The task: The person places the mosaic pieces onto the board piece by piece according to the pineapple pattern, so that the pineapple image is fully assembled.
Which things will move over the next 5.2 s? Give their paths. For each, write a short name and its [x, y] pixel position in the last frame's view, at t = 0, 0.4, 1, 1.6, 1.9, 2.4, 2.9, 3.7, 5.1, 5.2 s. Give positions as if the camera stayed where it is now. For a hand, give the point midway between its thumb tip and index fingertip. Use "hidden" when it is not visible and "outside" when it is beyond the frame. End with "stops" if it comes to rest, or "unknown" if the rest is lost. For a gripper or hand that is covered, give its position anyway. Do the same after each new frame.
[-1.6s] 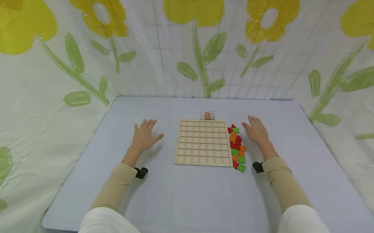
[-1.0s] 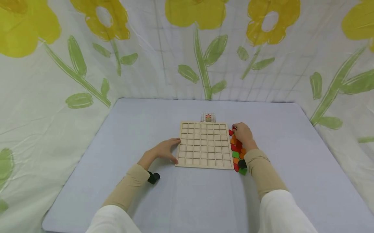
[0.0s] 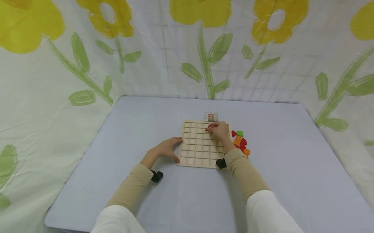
red quarter-circle tile: [234, 134] [234, 134] [234, 134] [234, 134] [233, 133] [233, 132] [219, 127] [199, 134] stops
right hand: [206, 127] [204, 129] [203, 131] [233, 130] [233, 133] [233, 132] [217, 128] [198, 133] [230, 130] [236, 132]

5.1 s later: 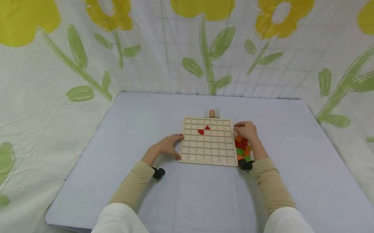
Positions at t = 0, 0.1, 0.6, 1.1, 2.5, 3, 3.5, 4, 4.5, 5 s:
orange square tile: [238, 139] [238, 139] [238, 139] [238, 137] [207, 132] stops
red quarter-circle tile: [247, 138] [247, 138] [247, 138] [247, 138] [247, 138] [247, 138] [247, 138] [247, 138] [248, 137] [236, 130]
right hand: [232, 127] [237, 128] [235, 138] [235, 138] [207, 129] [207, 130] [226, 128] [246, 136] [247, 136] [236, 128]

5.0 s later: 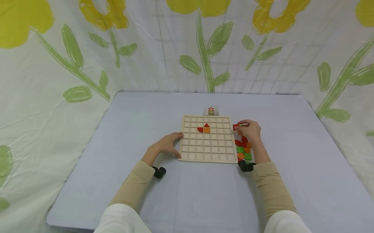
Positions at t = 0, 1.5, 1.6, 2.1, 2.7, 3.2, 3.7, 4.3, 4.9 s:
red quarter-circle tile: [236, 127] [213, 130] stops
red quarter-circle tile: [238, 143] [238, 143] [238, 143] [238, 143] [238, 142] [239, 138] [216, 136] [202, 136] [199, 137]
right hand: [235, 126] [215, 125] [220, 124] [236, 137] [234, 142] [236, 136] [214, 133] [201, 133] [198, 134]

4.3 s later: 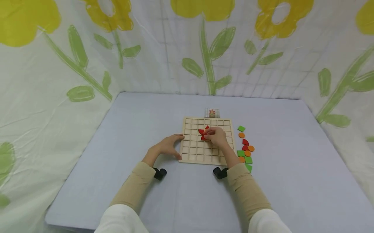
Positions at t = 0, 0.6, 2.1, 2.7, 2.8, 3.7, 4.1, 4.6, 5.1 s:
orange round tile: [241, 135] [241, 135] [241, 135] [241, 135] [241, 135] [241, 135] [240, 135] [240, 134] [227, 133]
right hand: [202, 135] [199, 136] [200, 137] [209, 136] [213, 135] [241, 137] [239, 136] [239, 134] [226, 134]

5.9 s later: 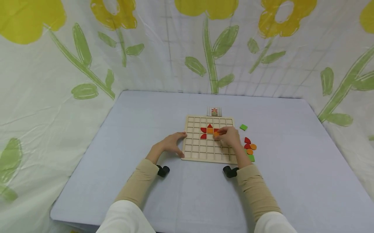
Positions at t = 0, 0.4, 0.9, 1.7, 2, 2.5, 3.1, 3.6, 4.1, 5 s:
red quarter-circle tile: [247, 140] [247, 140] [247, 140] [247, 140] [247, 140] [247, 140] [243, 139] [239, 138] [233, 134] [217, 136]
right hand: [214, 135] [209, 136] [209, 135] [209, 135] [221, 132] [246, 139] [242, 141] [239, 138] [232, 133] [216, 135]

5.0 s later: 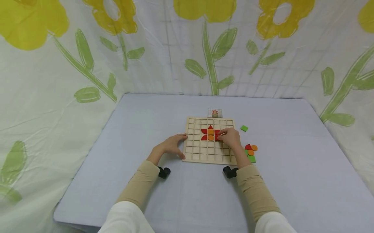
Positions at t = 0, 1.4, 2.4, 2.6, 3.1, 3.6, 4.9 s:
orange round tile: [254, 148] [254, 148] [251, 141] [245, 139] [232, 140] [222, 140] [203, 143]
right hand: [216, 136] [243, 137] [248, 142] [242, 140] [229, 141] [219, 141] [199, 142]

